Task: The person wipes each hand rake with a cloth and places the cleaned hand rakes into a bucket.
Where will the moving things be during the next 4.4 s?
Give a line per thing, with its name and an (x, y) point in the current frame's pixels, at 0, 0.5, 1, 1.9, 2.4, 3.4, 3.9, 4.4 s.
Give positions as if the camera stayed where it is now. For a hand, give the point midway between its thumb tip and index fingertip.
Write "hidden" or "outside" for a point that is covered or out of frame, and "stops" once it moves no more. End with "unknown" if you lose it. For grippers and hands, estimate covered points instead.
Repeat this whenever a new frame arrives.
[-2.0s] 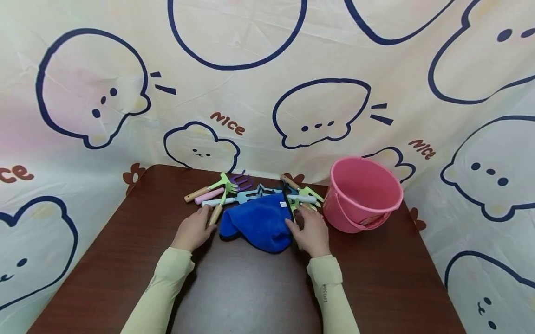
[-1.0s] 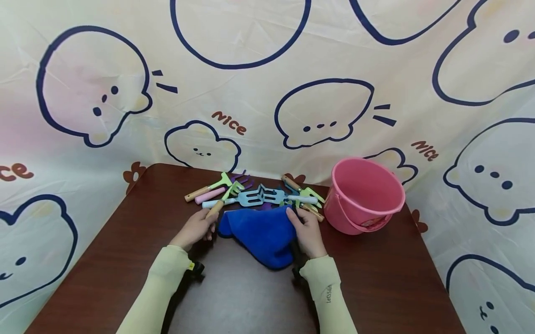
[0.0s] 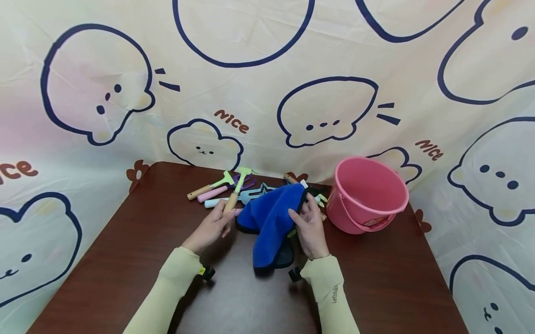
blue and grey cloth: (273, 221) (269, 233) (266, 239) (273, 237) (279, 237) (276, 236) (278, 238) (281, 239)
green hand rake with wooden handle: (236, 193) (263, 197) (276, 205) (277, 214) (277, 220) (273, 213) (273, 216) (267, 216)
left hand: (231, 208) (255, 212) (265, 220) (267, 227) (270, 232) (263, 226) (261, 226) (254, 225)
right hand: (290, 199) (278, 203) (268, 207) (285, 203) (297, 206) (297, 205) unknown

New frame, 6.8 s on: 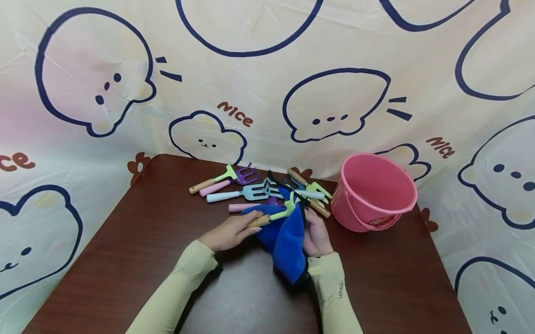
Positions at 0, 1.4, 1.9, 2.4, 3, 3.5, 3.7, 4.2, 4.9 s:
blue and grey cloth: hidden (283, 225) (283, 238) (283, 238) (278, 232) (283, 237) (280, 245) (274, 245) (274, 246)
green hand rake with wooden handle: (272, 217) (259, 194) (273, 208) (270, 210) (280, 209) (288, 201) (280, 208) stops
left hand: (258, 224) (244, 201) (259, 215) (260, 214) (269, 218) (273, 216) (268, 207) (260, 206) (258, 203)

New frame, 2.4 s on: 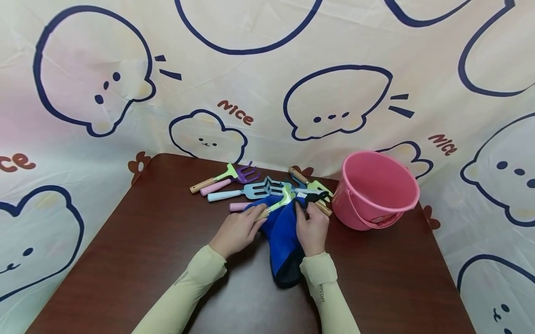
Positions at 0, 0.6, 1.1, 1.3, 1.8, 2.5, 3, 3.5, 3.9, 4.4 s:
blue and grey cloth: (284, 237) (279, 231) (284, 236) (281, 244) (275, 244) (276, 245) (271, 246) (265, 246) (270, 245) (272, 243)
green hand rake with wooden handle: (271, 209) (281, 208) (289, 200) (281, 207) (278, 208) (278, 204) (272, 202) (261, 201) (239, 184) (239, 177)
left hand: (261, 213) (270, 217) (274, 215) (269, 206) (261, 205) (259, 202) (252, 197) (237, 188) (204, 169) (202, 169)
right hand: (294, 207) (295, 196) (290, 198) (278, 205) (273, 208) (268, 208) (261, 211) (258, 214) (267, 210) (276, 207)

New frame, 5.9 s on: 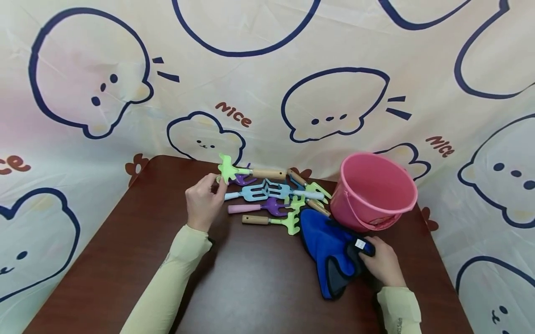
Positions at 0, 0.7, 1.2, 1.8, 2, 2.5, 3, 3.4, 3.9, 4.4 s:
blue and grey cloth: (333, 250) (335, 250) (336, 252) (335, 253) (335, 253) (330, 245) (306, 249) (276, 222) (232, 209) (219, 196)
green hand rake with wooden handle: (252, 173) (329, 164) (356, 189) hidden hidden hidden hidden hidden hidden hidden
green hand rake with wooden handle: (298, 205) (298, 205) (298, 205) (298, 205) (298, 205) (298, 205) (298, 205) (298, 205) (301, 220) (311, 213)
left hand: (218, 179) (295, 166) (337, 181) (336, 192) (325, 189) (292, 198) (297, 221) (259, 185) (201, 163) (189, 159)
right hand: (356, 247) (364, 241) (363, 242) (361, 242) (361, 242) (344, 233) (304, 223) (317, 213) (297, 225) (308, 220)

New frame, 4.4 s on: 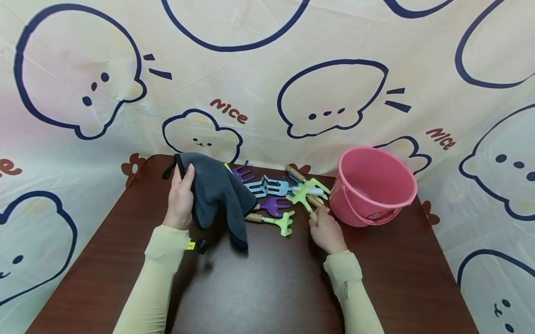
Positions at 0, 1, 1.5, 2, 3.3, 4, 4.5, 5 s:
blue and grey cloth: (216, 195) (249, 206) (255, 208) (254, 212) (256, 215) (254, 214) (251, 210) (256, 214)
green hand rake with wooden handle: (310, 210) (308, 204) (285, 211) (280, 215) (276, 220) (277, 217) (289, 211) (275, 221)
left hand: (184, 158) (238, 184) (254, 198) (251, 208) (253, 201) (250, 202) (247, 195) (251, 201)
right hand: (306, 217) (299, 207) (280, 217) (275, 219) (270, 226) (273, 224) (284, 219) (268, 223)

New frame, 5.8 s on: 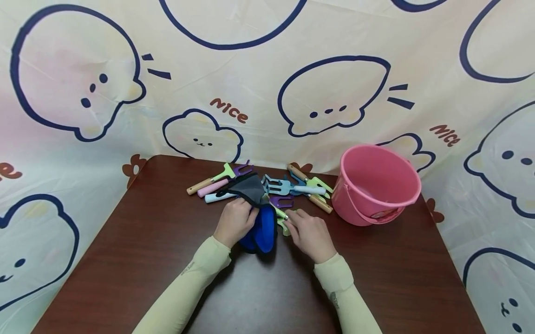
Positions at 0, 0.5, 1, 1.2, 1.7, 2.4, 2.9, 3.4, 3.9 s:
green hand rake with wooden handle: (284, 216) (298, 207) (281, 215) (277, 217) (270, 218) (281, 209) (280, 213) (276, 216) (288, 209)
left hand: (251, 204) (241, 187) (257, 195) (261, 197) (253, 199) (253, 197) (255, 196) (251, 198) (255, 202)
right hand: (280, 218) (293, 211) (276, 220) (271, 224) (263, 229) (276, 212) (275, 216) (271, 219) (282, 211)

